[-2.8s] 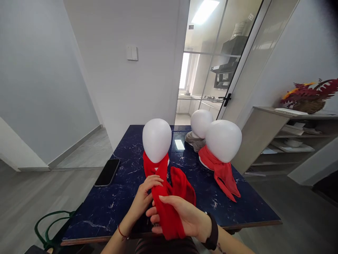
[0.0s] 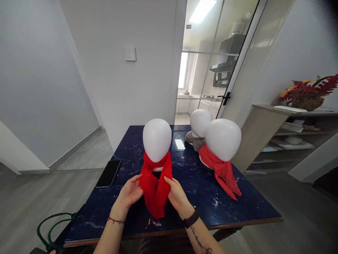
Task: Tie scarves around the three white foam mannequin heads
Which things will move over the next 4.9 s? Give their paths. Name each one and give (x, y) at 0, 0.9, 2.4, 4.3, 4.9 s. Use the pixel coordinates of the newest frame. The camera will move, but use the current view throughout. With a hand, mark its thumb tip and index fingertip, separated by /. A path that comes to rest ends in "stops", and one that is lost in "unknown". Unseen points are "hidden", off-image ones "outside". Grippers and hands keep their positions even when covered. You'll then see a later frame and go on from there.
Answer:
bright red scarf: (155, 186) (153, 180) (153, 173) (155, 172) (156, 170)
left hand: (143, 176)/(150, 173) (154, 192)/(148, 189) (159, 168)/(164, 172) (154, 170)/(154, 169) (158, 170)/(156, 171)
right hand: (164, 176)/(163, 175) (167, 170)/(166, 170) (156, 179)/(158, 172) (159, 175)/(157, 173) (164, 166)/(163, 165)

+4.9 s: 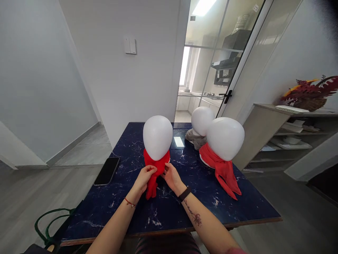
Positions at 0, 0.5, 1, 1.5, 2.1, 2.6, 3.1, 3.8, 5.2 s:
left hand: (158, 169)/(156, 170) (158, 168)/(158, 165) (163, 166)/(162, 164) (161, 167)/(159, 164) (152, 171)/(144, 167) (145, 171)/(141, 170) (155, 170)/(156, 174) (151, 171)/(150, 171) (158, 162)/(156, 165)
right hand: (164, 165)/(163, 163) (167, 166)/(166, 161) (168, 163)/(165, 158) (162, 169)/(162, 163) (173, 148)/(173, 147) (181, 143)/(183, 143) (161, 192)/(152, 185) (164, 157)/(166, 164) (166, 159)/(165, 163)

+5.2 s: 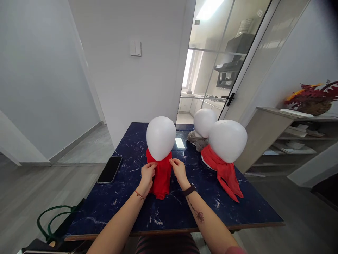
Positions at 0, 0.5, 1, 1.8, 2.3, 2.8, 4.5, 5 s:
bright red scarf: (161, 174) (161, 173) (160, 172) (160, 172) (159, 173) (159, 174) (250, 216) (254, 219)
white foam mannequin head: (161, 139) (161, 139) (161, 139) (161, 139) (160, 140) (159, 140) (262, 175) (266, 178)
left hand: (160, 162)/(158, 165) (160, 176)/(156, 171) (144, 203)/(146, 200) (142, 201)/(143, 192) (145, 154)/(146, 151) (148, 155)/(152, 153) unknown
right hand: (169, 159)/(168, 163) (163, 177)/(168, 168) (191, 212)/(186, 207) (192, 210)/(188, 205) unknown

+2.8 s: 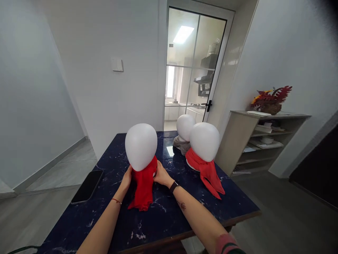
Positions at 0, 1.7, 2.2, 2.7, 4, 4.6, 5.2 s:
bright red scarf: (144, 183) (233, 213) (236, 215) (232, 212) stops
white foam mannequin head: (141, 148) (235, 170) (238, 173) stops
right hand: (150, 179)/(153, 159) (236, 209)/(228, 191) (238, 210)/(227, 192) (256, 206)/(255, 194) (142, 181)/(140, 182) stops

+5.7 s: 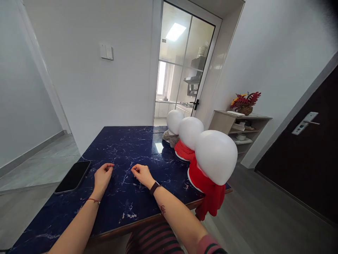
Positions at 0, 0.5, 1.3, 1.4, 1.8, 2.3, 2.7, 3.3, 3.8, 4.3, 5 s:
left hand: (112, 167)/(114, 166) (112, 168)/(114, 167) (112, 167)/(114, 166) (112, 168)/(114, 166) (120, 175)/(123, 173) (127, 187)/(128, 185) stops
right hand: (132, 171)/(130, 172) (132, 172)/(130, 173) (132, 172)/(130, 174) (131, 173)/(130, 174) (129, 186)/(127, 188) (130, 191)/(127, 191) stops

